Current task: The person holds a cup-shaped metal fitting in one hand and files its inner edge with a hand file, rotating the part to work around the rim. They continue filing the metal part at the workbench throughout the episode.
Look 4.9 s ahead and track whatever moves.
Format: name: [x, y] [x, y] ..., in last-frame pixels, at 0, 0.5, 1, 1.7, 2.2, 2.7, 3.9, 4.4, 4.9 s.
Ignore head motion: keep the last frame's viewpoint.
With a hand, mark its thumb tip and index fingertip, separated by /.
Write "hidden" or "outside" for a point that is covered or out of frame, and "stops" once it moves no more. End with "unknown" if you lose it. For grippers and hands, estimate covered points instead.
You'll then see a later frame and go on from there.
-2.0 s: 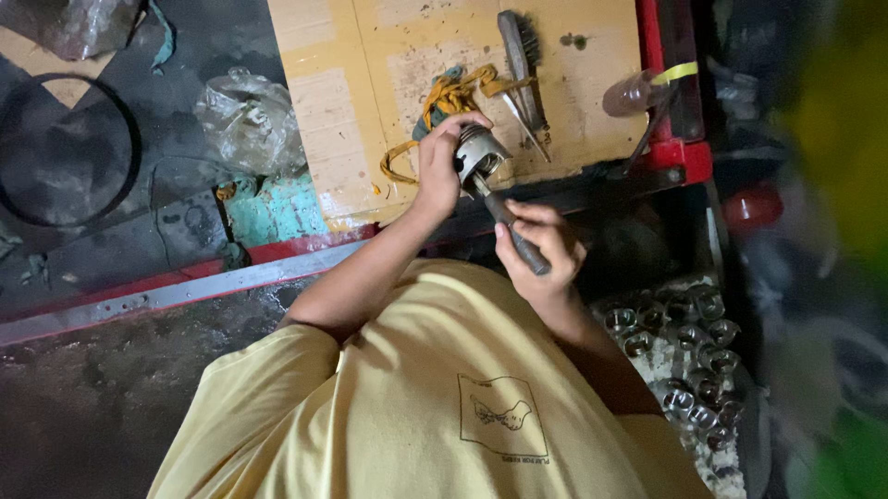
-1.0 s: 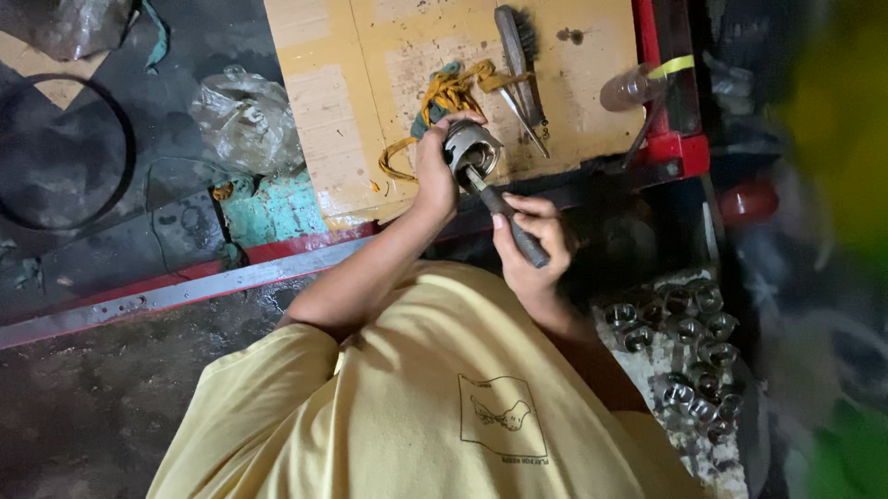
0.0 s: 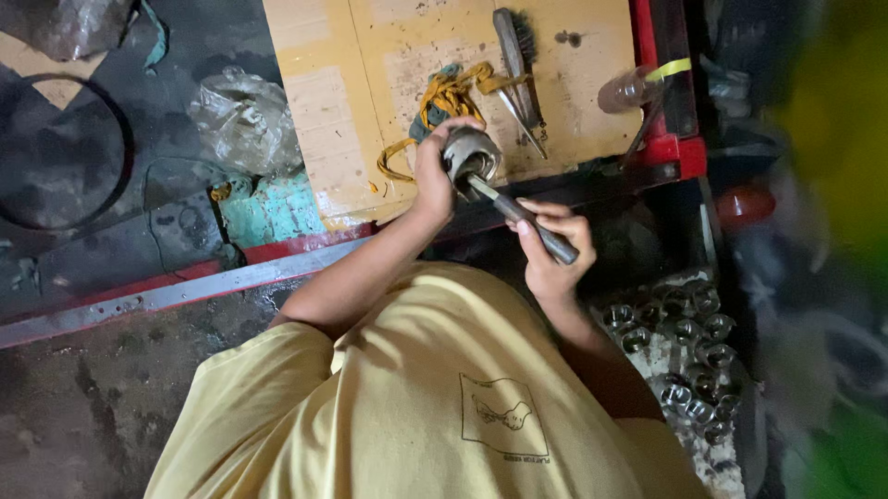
cup-shaped metal piston: [470, 158] [468, 151] [464, 148] [461, 155] [478, 168] [485, 172] [486, 169] [455, 169] [456, 177]
hand file with dark handle: [512, 211] [507, 206] [501, 202] [505, 212] [523, 210] [528, 215] [508, 225] [573, 215] [566, 203]
left hand: [436, 134]/[473, 127] [436, 115]/[470, 118] [438, 115]/[470, 113] [439, 123]/[469, 121] [456, 132]/[486, 135] [466, 137]/[493, 139] [465, 140]/[495, 140] [425, 141]/[474, 140] [436, 148]/[476, 144]
right hand: [521, 222]/[541, 221] [516, 221]/[538, 221] [508, 216]/[530, 214] [515, 228]/[535, 225] [536, 217]/[556, 217] [534, 219]/[556, 220] [503, 234]/[522, 237] [627, 231]/[622, 215] [602, 228]/[598, 215]

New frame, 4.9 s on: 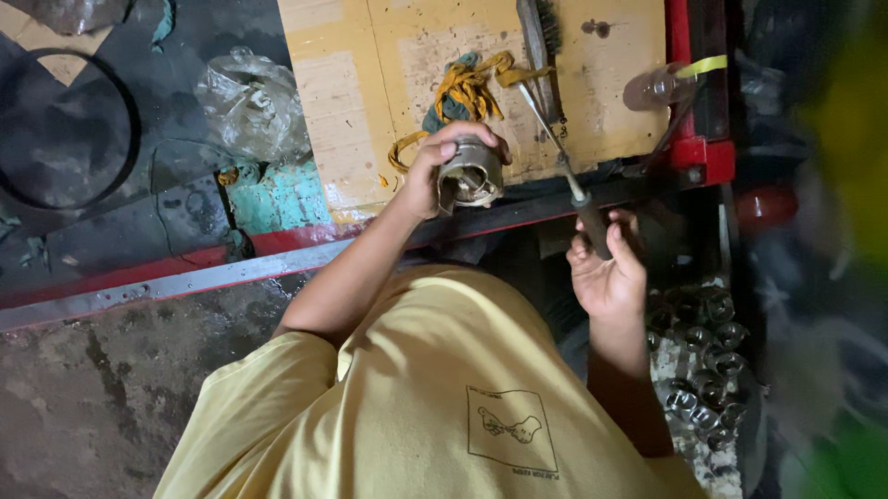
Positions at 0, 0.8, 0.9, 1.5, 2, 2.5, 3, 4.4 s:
cup-shaped metal piston: [470, 175] [459, 157] [460, 156] [462, 162] [451, 163] [445, 166] [444, 168] [434, 173]
hand file with dark handle: [583, 204] [556, 217] [548, 218] [504, 234] [493, 234] [481, 224] [478, 229] [476, 235]
left hand: [450, 144]/[492, 140] [435, 124]/[473, 123] [438, 124]/[473, 121] [425, 122]/[475, 130] [405, 120]/[463, 134] [391, 128]/[451, 134] [391, 127]/[451, 138] [380, 134]/[443, 149]
right hand: [619, 232]/[615, 218] [562, 251]/[572, 212] [559, 247]/[564, 211] [514, 251]/[511, 223] [497, 244]/[486, 216] [493, 249]/[485, 221] [494, 253]/[480, 228] [487, 254]/[474, 230]

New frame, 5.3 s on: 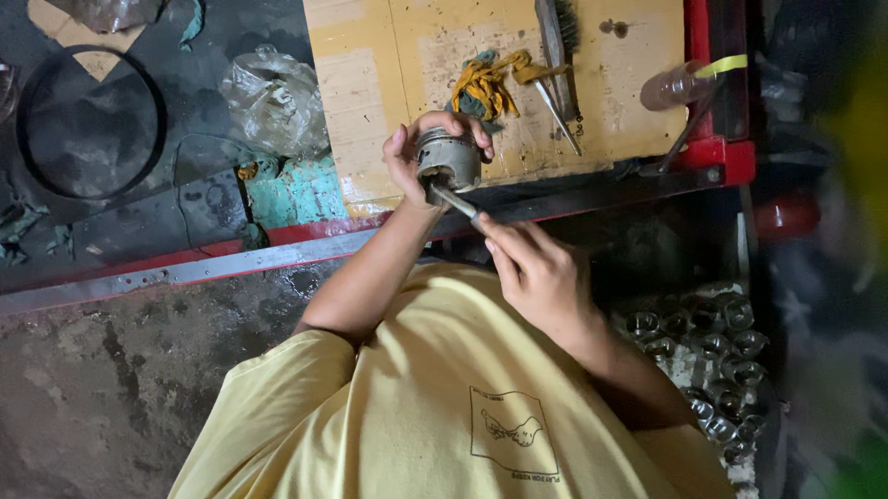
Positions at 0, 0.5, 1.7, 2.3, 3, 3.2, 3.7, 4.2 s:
hand file with dark handle: [483, 223] [483, 230] [486, 227] [485, 229] [483, 216] [485, 228] [519, 209] [511, 216]
left hand: [397, 126]/[457, 132] [393, 126]/[450, 124] [394, 134]/[454, 129] [392, 135]/[450, 129] [395, 137]/[453, 136] [397, 143]/[456, 137] [423, 141]/[451, 116] [452, 163]/[456, 134]
right hand: [494, 247]/[483, 223] [493, 243]/[484, 221] [494, 243]/[487, 219] [494, 245]/[482, 219] [491, 242]/[482, 217] [492, 244]/[480, 220] [531, 235]/[523, 205] [522, 243]/[516, 212]

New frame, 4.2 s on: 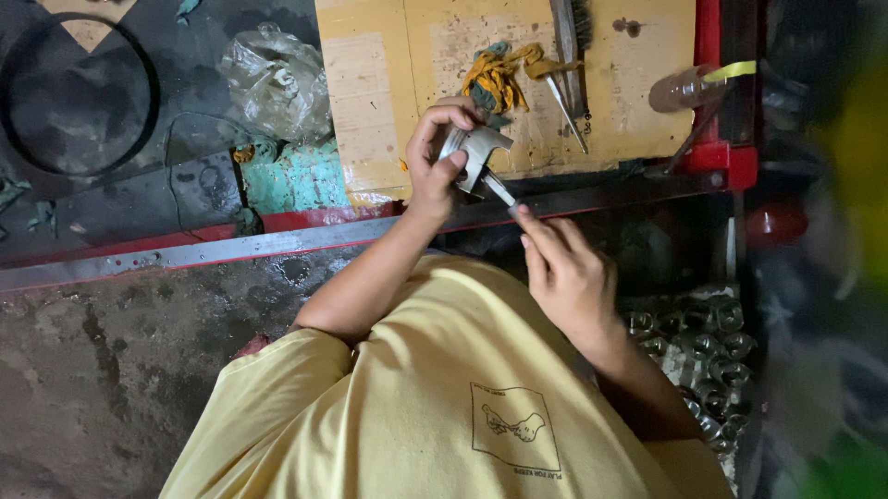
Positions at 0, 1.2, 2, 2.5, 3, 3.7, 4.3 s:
cup-shaped metal piston: [473, 154] [484, 152] [480, 148] [492, 148] [499, 145] [505, 150] [499, 142]
left hand: [461, 154]/[466, 125] [471, 143]/[479, 120] [465, 135]/[484, 115] [480, 127]/[496, 115] [486, 123]/[503, 114] [497, 116]/[512, 116] [483, 125]/[508, 110]
right hand: [528, 239]/[523, 208] [529, 226]/[526, 195] [516, 232]/[509, 206] [529, 222]/[522, 197] [541, 230]/[543, 203] [534, 225]/[526, 202] [537, 233]/[539, 206]

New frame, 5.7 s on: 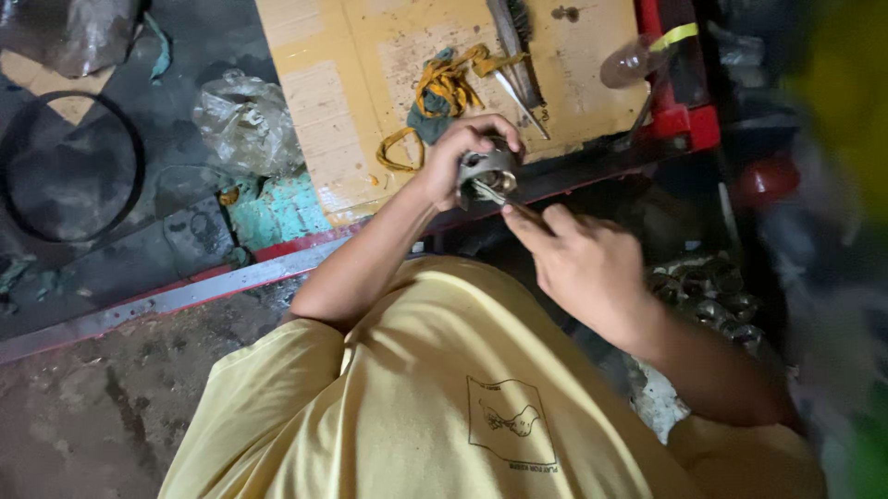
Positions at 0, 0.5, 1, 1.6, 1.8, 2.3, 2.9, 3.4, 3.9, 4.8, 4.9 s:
cup-shaped metal piston: [487, 175] [482, 168] [467, 157] [453, 148] [466, 151] [457, 138] [452, 134] [436, 140] [440, 147] [444, 135] [454, 141]
hand file with dark handle: [515, 209] [514, 211] [504, 212] [493, 203] [492, 194] [484, 183] [483, 183] [469, 187] [476, 198] [489, 197] [485, 192]
left hand: [485, 144]/[511, 148] [478, 140]/[504, 139] [462, 130]/[489, 130] [446, 120]/[473, 120] [456, 126]/[482, 121] [444, 105]/[470, 102] [433, 99]/[463, 96] [417, 110]/[448, 105] [426, 122]/[453, 114] [433, 116]/[458, 105] [438, 118]/[463, 105]
right hand: [546, 250]/[510, 216] [530, 238]/[509, 207] [518, 240]/[504, 205] [500, 220]/[494, 191] [503, 219]/[496, 187] [495, 208]/[490, 177] [496, 208]/[492, 177] [478, 208]/[474, 178] [481, 215]/[475, 182] [496, 215]/[492, 182] [496, 214]/[493, 185]

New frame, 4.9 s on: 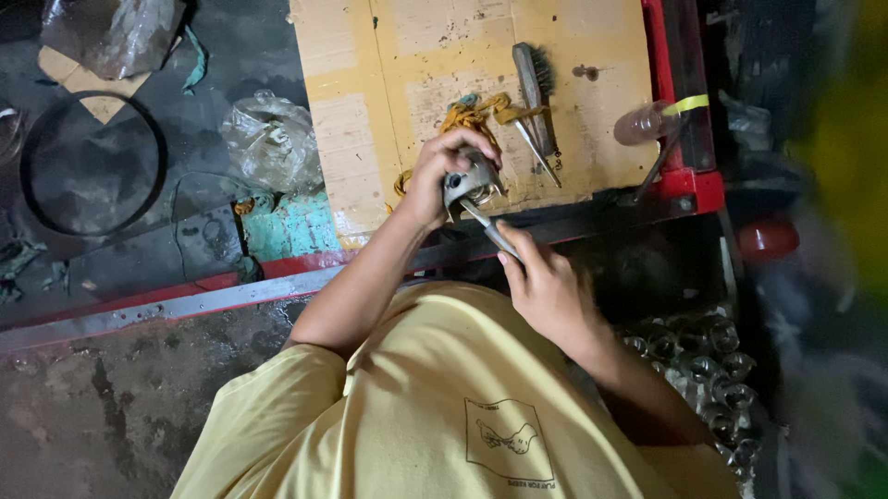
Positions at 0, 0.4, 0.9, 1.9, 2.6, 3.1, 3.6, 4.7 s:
cup-shaped metal piston: [470, 183] [470, 181] [477, 186] [468, 190] [478, 198] [474, 191] [474, 198] [452, 174]
hand file with dark handle: [495, 234] [498, 234] [501, 234] [499, 247] [504, 251] [505, 251] [498, 247] [490, 239]
left hand: [458, 160]/[482, 150] [458, 158]/[485, 150] [463, 161]/[489, 152] [455, 170]/[483, 160] [470, 179]/[490, 167] [466, 173]/[489, 163] [465, 179]/[488, 167] [437, 149]/[462, 142]

